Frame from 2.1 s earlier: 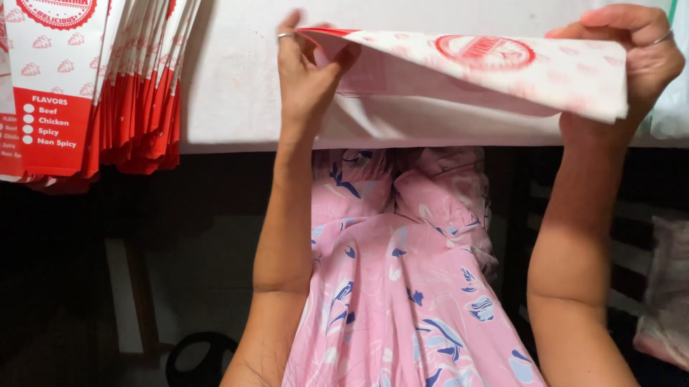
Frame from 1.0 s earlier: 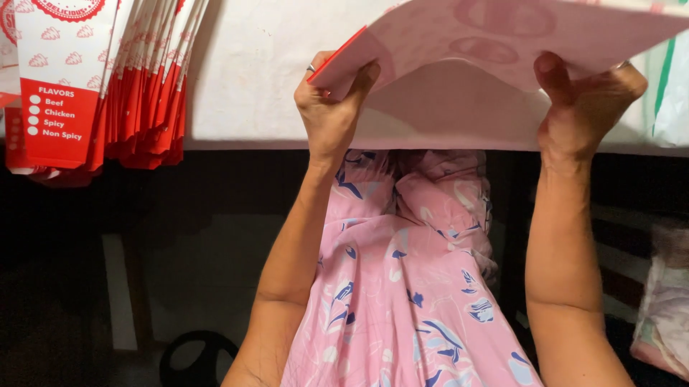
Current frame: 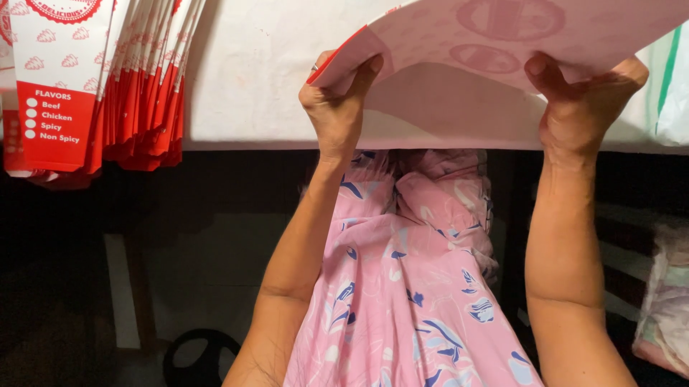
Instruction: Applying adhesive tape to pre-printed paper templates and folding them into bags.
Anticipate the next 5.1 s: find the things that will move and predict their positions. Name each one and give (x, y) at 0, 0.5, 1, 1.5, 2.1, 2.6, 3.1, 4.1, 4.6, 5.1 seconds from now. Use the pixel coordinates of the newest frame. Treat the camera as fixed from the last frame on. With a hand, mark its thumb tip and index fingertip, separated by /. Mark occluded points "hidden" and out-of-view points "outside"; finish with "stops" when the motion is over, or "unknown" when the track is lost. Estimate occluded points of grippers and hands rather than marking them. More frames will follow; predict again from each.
red and white printed paper bag template: (474, 34) (450, 59) (442, 68) (444, 71) (444, 70) (436, 70) stops
left hand: (376, 63)/(363, 59) (372, 66)/(355, 63) (388, 126)/(388, 131) (392, 117)/(388, 125) (396, 121)/(387, 126) (397, 122)/(389, 125) (397, 120)/(389, 125) (396, 122)/(392, 122) (396, 119)/(393, 121) (392, 114)/(389, 119)
right hand: (529, 53)/(566, 24) (521, 61)/(547, 46) (508, 68)/(530, 57) (513, 72)/(536, 59) (510, 72)/(537, 53) (451, 111)/(458, 109) (419, 121)/(425, 119) (420, 113)/(427, 115) (417, 114)/(425, 117) (396, 122)/(405, 119)

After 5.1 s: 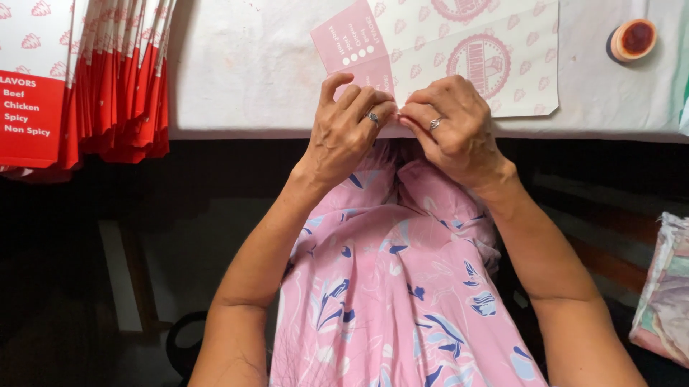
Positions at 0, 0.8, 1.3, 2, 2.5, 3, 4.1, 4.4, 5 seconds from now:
left hand: (394, 102)/(390, 107) (353, 119)/(342, 116) (351, 112)/(340, 114) (350, 106)/(344, 111) (345, 106)/(333, 103) (365, 128)/(373, 111) (365, 122)/(436, 108) stops
right hand: (398, 110)/(408, 108) (394, 111)/(404, 114) (397, 113)/(406, 113) (398, 105)/(406, 102) (401, 102)/(404, 100) (424, 104)/(438, 106) (461, 98)/(470, 96) (462, 102)/(484, 100) (483, 96)/(516, 102)

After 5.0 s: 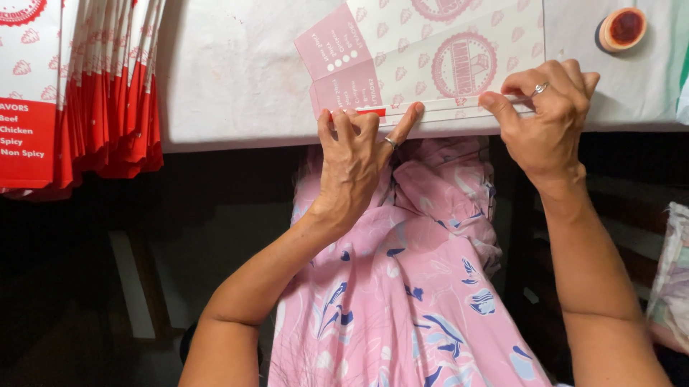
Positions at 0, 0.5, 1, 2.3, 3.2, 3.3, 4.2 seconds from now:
small round orange and black creasing tool: (621, 30) (621, 30) (621, 30) (535, 106) (366, 111) (365, 108) hidden
left hand: (355, 129)/(421, 108) (346, 130)/(419, 109) (353, 131)/(420, 109) (363, 137)/(417, 107) (393, 140)/(376, 101) (398, 139)/(374, 101) (391, 112)/(382, 97)
right hand: (472, 95)/(506, 99) (497, 92)/(520, 95) (579, 76)/(574, 66) (501, 100)/(514, 98) (366, 122)/(382, 69) (395, 128)/(413, 93) (423, 120)/(427, 108)

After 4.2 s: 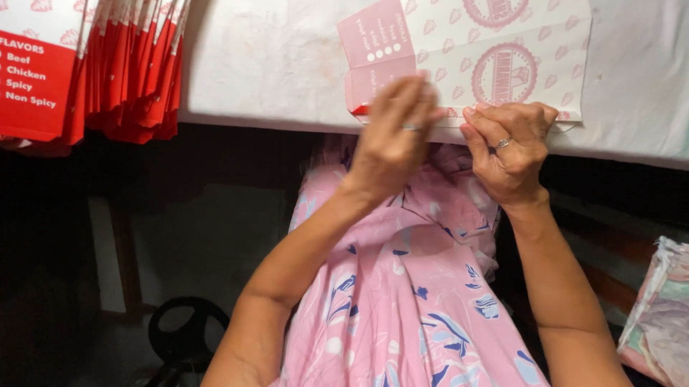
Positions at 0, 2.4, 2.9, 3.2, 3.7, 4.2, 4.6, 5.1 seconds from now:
red and white printed paper bag template: (472, 56) (453, 54) (467, 71) stops
left hand: (431, 113)/(423, 96) (437, 137)/(424, 99) (434, 136)/(424, 107) (387, 98)/(393, 99) (386, 90)/(388, 101) (385, 87)/(399, 95) (379, 86)/(393, 101) (392, 99)/(406, 106)

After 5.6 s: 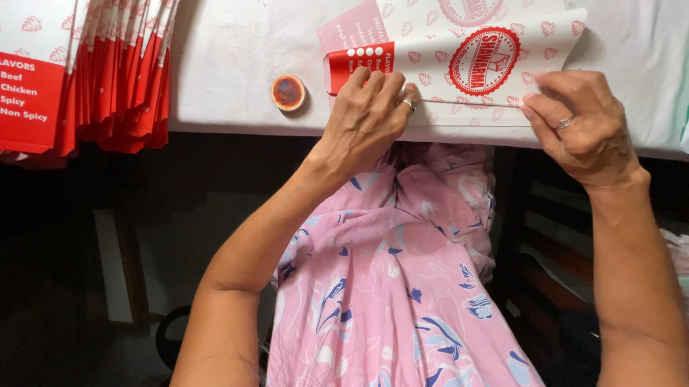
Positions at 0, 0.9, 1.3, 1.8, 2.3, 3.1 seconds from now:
small round orange and black creasing tool: (287, 92) (287, 92) (287, 92) (408, 54) (367, 52) (423, 25)
left hand: (385, 96)/(401, 94) (457, 134)/(459, 89) (433, 123)/(449, 97) (431, 128)/(451, 109) (438, 131)/(464, 108) (420, 123)/(466, 94)
right hand: (525, 102)/(531, 99) (522, 110)/(515, 101) (301, 112)/(306, 94) (397, 71)/(402, 55) (364, 64)/(360, 50) (417, 42)/(415, 27)

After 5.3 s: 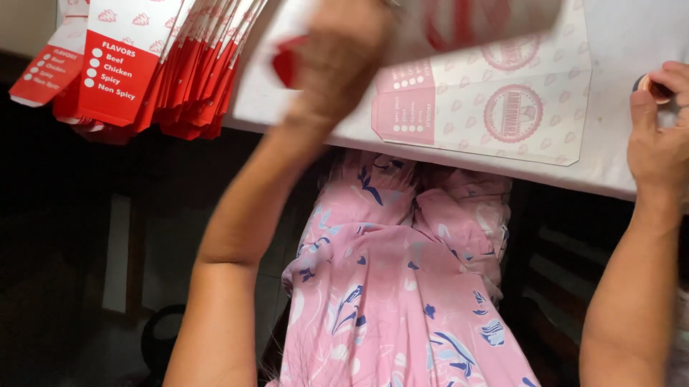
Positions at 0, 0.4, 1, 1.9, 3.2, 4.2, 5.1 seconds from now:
red and white printed paper bag template: (420, 27) (107, 40) (144, 38) (133, 39) stops
red and white printed paper bag template: (479, 86) (479, 86) (486, 87) (486, 84) (517, 67) (497, 75) (493, 77)
left hand: (356, 22)/(364, 23) (160, 6)/(109, 1) (221, 45)/(115, 6) (405, 105)/(381, 80) (414, 69)/(399, 72) (437, 114)/(439, 122) (439, 121)/(439, 124)

